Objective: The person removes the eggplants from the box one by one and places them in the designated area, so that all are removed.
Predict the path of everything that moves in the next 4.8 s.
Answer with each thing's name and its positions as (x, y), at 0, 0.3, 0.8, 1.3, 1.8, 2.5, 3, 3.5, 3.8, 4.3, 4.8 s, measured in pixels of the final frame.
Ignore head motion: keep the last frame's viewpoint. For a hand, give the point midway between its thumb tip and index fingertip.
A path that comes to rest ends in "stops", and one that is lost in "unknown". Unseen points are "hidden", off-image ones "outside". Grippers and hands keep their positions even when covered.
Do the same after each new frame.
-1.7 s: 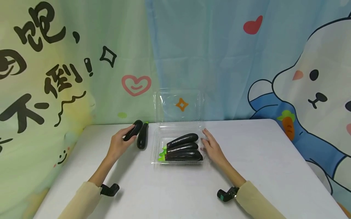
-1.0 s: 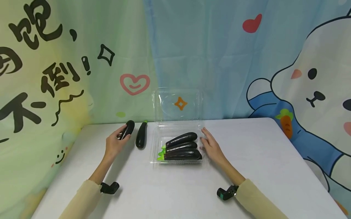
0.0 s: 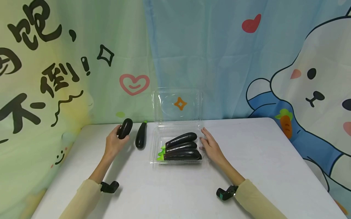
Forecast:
dark purple eggplant: (124, 130) (122, 132) (118, 130) (114, 127) (115, 128) (119, 126) (123, 128) (123, 130) (126, 131) (128, 133) (129, 134)
left hand: (130, 129) (127, 126) (126, 123) (119, 124) (121, 126) (122, 126) (130, 126) (131, 128) (132, 128) (134, 130) (134, 123)

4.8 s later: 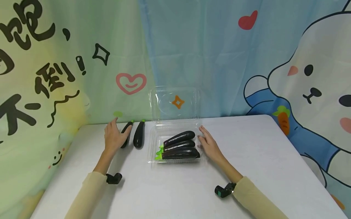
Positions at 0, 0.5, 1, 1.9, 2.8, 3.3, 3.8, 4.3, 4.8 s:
dark purple eggplant: (180, 153) (180, 153) (180, 153) (173, 141) (142, 132) (117, 128) (106, 126) (103, 129) (98, 126)
left hand: (131, 122) (173, 141) (185, 150) (181, 139) (152, 131) (127, 125) (116, 123) (110, 120) (102, 117)

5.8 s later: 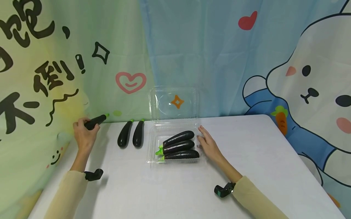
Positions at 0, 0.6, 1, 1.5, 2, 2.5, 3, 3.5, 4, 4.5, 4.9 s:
dark purple eggplant: (95, 122) (99, 124) (101, 124) (98, 125) (99, 127) (106, 128) (109, 129) (111, 130) stops
left hand: (100, 123) (105, 130) (106, 128) (105, 124) (106, 126) (112, 126) (116, 126) stops

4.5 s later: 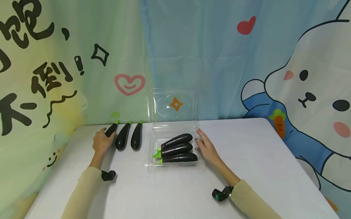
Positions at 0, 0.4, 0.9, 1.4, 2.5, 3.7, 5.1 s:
dark purple eggplant: (177, 141) (177, 141) (177, 141) (177, 141) (177, 141) (179, 139) (147, 138)
left hand: (116, 130) (116, 129) (116, 125) (137, 122) (180, 136) (188, 138) (154, 135)

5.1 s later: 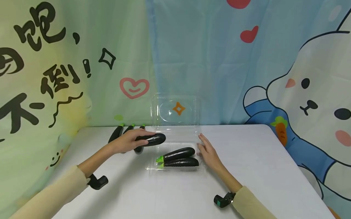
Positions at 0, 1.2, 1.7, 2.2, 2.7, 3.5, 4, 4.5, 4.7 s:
dark purple eggplant: (149, 140) (127, 153) (126, 155) (124, 155) (122, 156) (117, 157) (116, 161) stops
left hand: (156, 138) (135, 150) (136, 148) (135, 148) (136, 145) (135, 146) (134, 146) stops

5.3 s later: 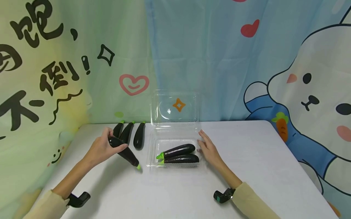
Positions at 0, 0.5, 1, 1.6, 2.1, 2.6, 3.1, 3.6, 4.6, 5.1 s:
dark purple eggplant: (123, 151) (117, 141) (118, 139) (117, 142) (120, 142) (119, 147) (124, 157) (129, 168) (131, 172) (131, 172)
left hand: (125, 141) (121, 138) (121, 137) (125, 136) (130, 139) (130, 141) (135, 145) (138, 154) (139, 157) (139, 158)

